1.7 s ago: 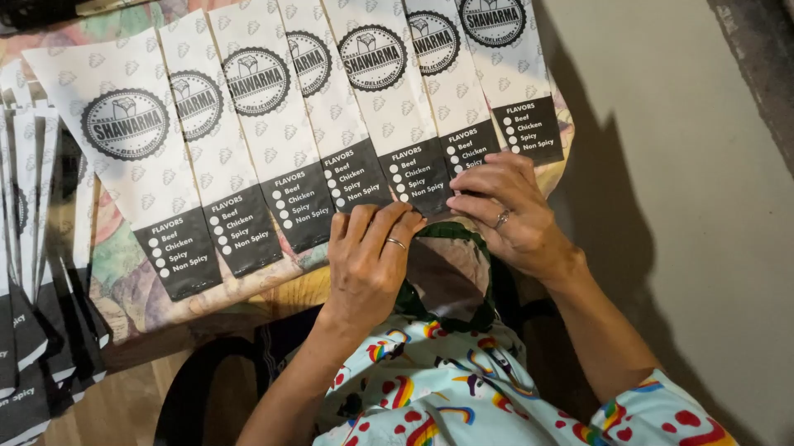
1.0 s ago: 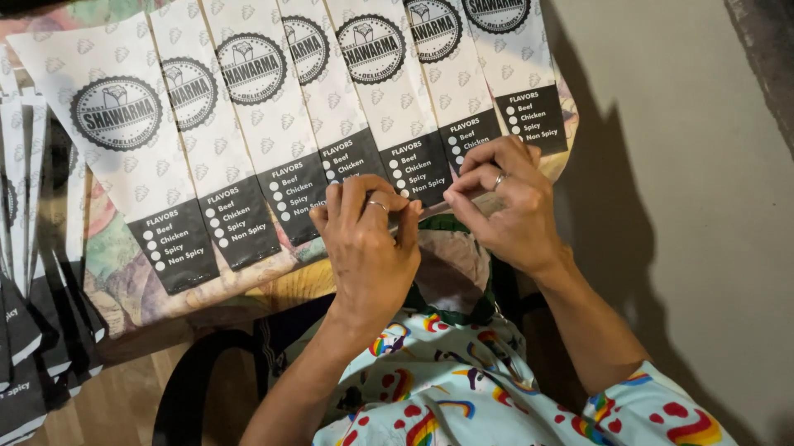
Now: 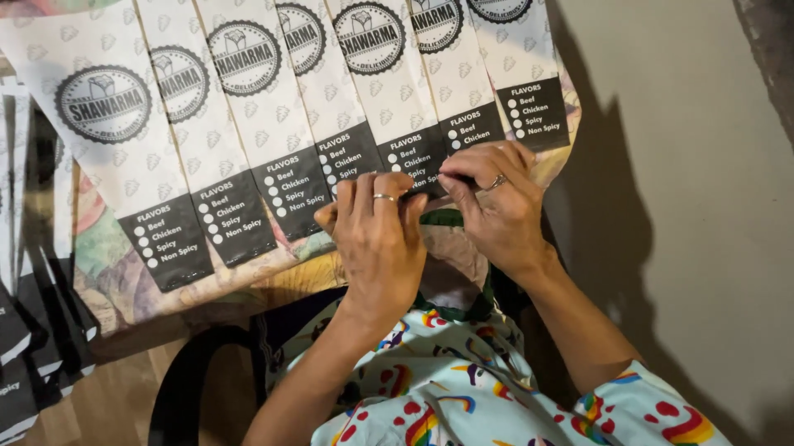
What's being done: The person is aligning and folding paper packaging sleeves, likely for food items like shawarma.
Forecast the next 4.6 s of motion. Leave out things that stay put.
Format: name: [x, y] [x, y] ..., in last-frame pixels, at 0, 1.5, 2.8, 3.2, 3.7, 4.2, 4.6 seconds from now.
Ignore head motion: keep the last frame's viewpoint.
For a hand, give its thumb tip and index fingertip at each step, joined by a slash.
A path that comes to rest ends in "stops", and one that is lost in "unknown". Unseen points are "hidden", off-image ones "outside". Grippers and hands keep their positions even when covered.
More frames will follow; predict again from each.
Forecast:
shawarma paper sleeve: [325, 87] [323, 92] [332, 106] stops
left hand: [429, 188]/[409, 188] [344, 208]/[345, 218] [347, 233]/[344, 242] [342, 220]/[338, 230] [342, 217]/[331, 227] [327, 220]/[331, 224] [345, 215]/[319, 215]
right hand: [436, 173]/[440, 172] [378, 200]/[374, 188] [388, 212]/[387, 217] [382, 205]/[393, 211] [380, 203]/[390, 207] [383, 204]/[382, 204] [379, 203]/[378, 204]

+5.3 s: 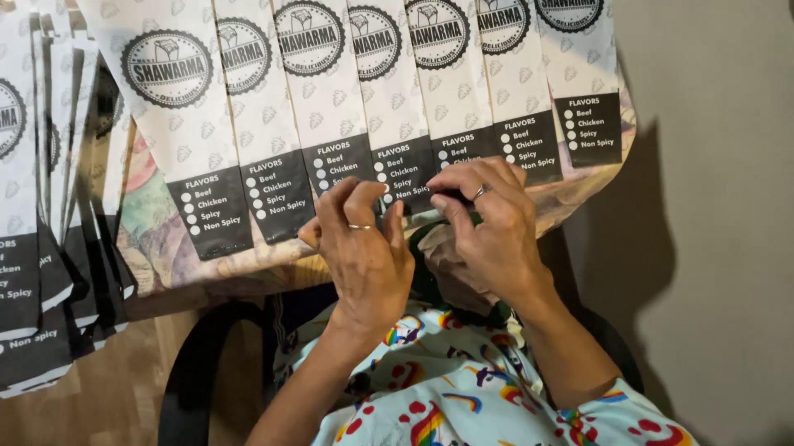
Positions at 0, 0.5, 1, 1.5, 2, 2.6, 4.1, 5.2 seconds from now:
shawarma paper sleeve: [324, 92] [324, 92] [324, 92] [324, 92] [324, 92] [314, 95] [321, 105] [323, 109]
pink and green cloth: [447, 270] [474, 271] [476, 273] [474, 277] [455, 277] [409, 310] stops
left hand: [399, 198]/[381, 191] [453, 272]/[464, 246] [457, 266]/[448, 274] [462, 277]/[473, 245] [428, 288]/[401, 303] [328, 234]/[318, 215] [321, 242]/[311, 242] [331, 220]/[302, 230]
right hand: [429, 192]/[429, 187] [494, 258]/[496, 249] [482, 280]/[484, 269] [480, 290]/[483, 256] [487, 284]/[500, 287] [358, 218]/[356, 204] [365, 238]/[356, 234] [342, 219]/[353, 217]

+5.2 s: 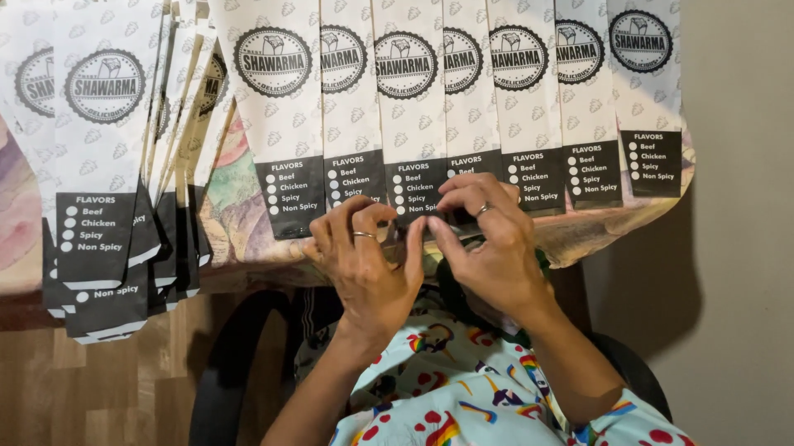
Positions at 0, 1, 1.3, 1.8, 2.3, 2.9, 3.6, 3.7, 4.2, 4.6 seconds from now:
pink and green cloth: [486, 307] [486, 307] [486, 307] [486, 307] [501, 284] [502, 286] [493, 276] [491, 274] [477, 261] [477, 261]
left hand: [415, 214]/[391, 220] [407, 217]/[391, 216] [391, 212]/[376, 215] [394, 229]/[399, 225] [492, 316]/[510, 279] [481, 293]/[498, 286] [342, 242]/[333, 212] [334, 240]/[330, 211] [324, 237]/[324, 211] [330, 234]/[319, 221]
right hand: [427, 214]/[439, 214] [433, 204]/[431, 203] [437, 205]/[436, 204] [450, 203]/[445, 198] [513, 283]/[522, 263] [526, 314]/[531, 311] [384, 243]/[371, 210] [377, 237]/[363, 202] [367, 232]/[361, 211] [372, 234]/[366, 224]

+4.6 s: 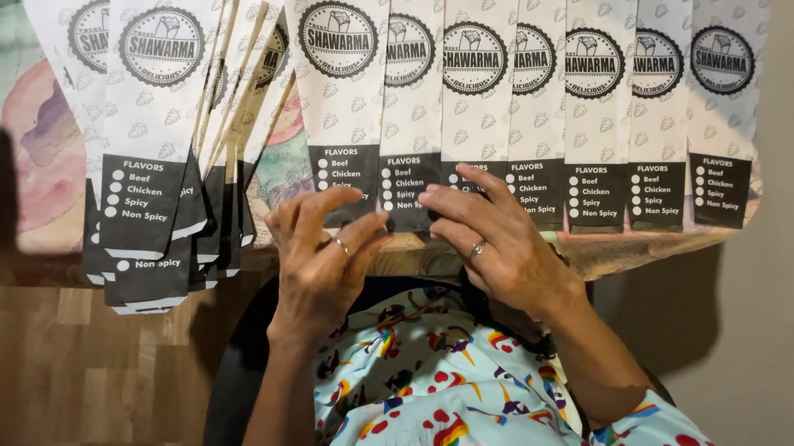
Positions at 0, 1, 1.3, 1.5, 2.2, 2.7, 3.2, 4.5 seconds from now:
shawarma paper sleeve: [411, 102] [413, 113] [412, 112] [413, 113] [408, 114] [404, 115] [408, 114] [399, 117]
left hand: [390, 230]/[383, 216] [388, 235]/[385, 236] [393, 228]/[380, 240] [385, 225]/[378, 241] [376, 224]/[349, 227] [407, 238]/[363, 231] [382, 231]/[360, 234] [334, 235]/[300, 183]
right hand: [441, 237]/[436, 225] [433, 238]/[438, 235] [430, 226]/[441, 235] [429, 224]/[445, 235] [433, 222]/[423, 215] [420, 215]/[417, 209] [397, 222]/[414, 200] [354, 231]/[355, 207]

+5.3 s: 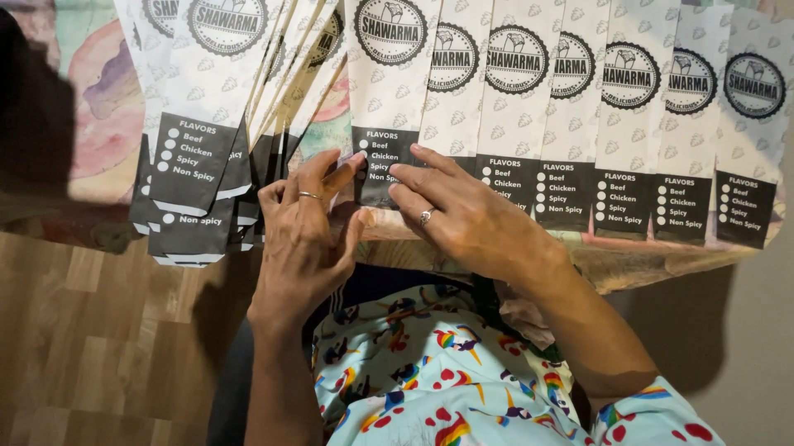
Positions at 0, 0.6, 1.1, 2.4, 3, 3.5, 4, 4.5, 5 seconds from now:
pink and green cloth: [526, 315] [526, 315] [526, 315] [526, 315] [526, 315] [526, 315] [526, 315] [526, 315] [552, 294]
left hand: [359, 213]/[351, 157] [348, 216]/[349, 204] [344, 218]/[353, 216] [360, 201]/[335, 190] [373, 198]/[328, 181] [339, 192]/[321, 188] [358, 191]/[324, 176] [450, 294]/[444, 291] [528, 294]/[536, 285]
right hand: [410, 213]/[395, 189] [400, 222]/[402, 213] [400, 227]/[400, 219] [376, 203]/[392, 191] [399, 199]/[399, 193] [385, 206]/[390, 187] [406, 207]/[403, 194] [479, 295]/[489, 272] [542, 298]/[553, 288]

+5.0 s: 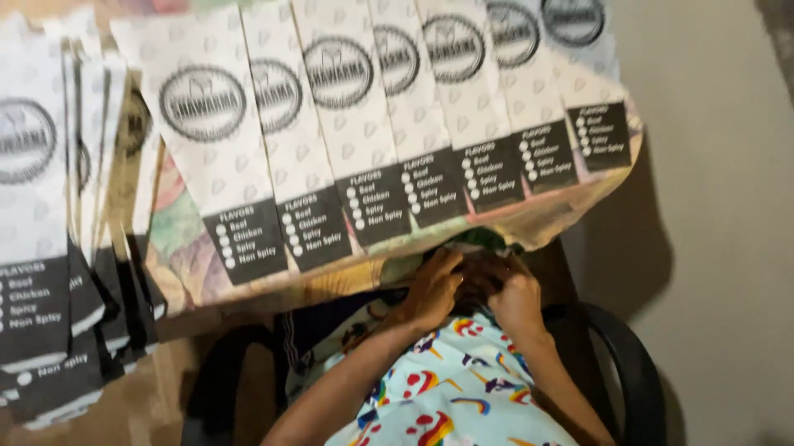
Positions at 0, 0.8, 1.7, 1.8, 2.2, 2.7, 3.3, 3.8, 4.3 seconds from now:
shawarma paper sleeve: [216, 142] [216, 142] [253, 151] [263, 154] [259, 155] [312, 148] [313, 150] [310, 124] [331, 88]
shawarma paper sleeve: [290, 136] [290, 136] [305, 147] [313, 146] [313, 149] hidden hidden hidden hidden
shawarma paper sleeve: [355, 118] [355, 118] [355, 118] [355, 118] [350, 136] [362, 140] hidden hidden hidden
shawarma paper sleeve: [412, 105] [412, 105] [412, 105] [412, 105] [407, 120] [398, 131] hidden hidden hidden
shawarma paper sleeve: [471, 95] [471, 95] [471, 95] [471, 95] [464, 107] [436, 118] hidden hidden hidden
shawarma paper sleeve: [531, 81] [531, 81] [531, 81] [531, 81] [514, 94] [462, 106] hidden hidden hidden
shawarma paper sleeve: [586, 64] [586, 64] [569, 76] [565, 75] [541, 80] hidden hidden hidden hidden
left hand: [459, 278]/[465, 265] [493, 311]/[460, 315] [272, 168]/[190, 145] [283, 169]/[203, 147] [268, 164]/[188, 147] [314, 152]/[256, 143] [284, 161]/[208, 147] [313, 157]/[254, 136] [272, 92]/[319, 90]
right hand: [474, 277]/[480, 263] [616, 214]/[596, 232] [561, 86]/[599, 63] [555, 90]/[597, 77] [553, 89]/[571, 54] [464, 97]/[459, 71] [422, 116]/[427, 93] [341, 184]/[355, 89] [418, 89]/[420, 70]

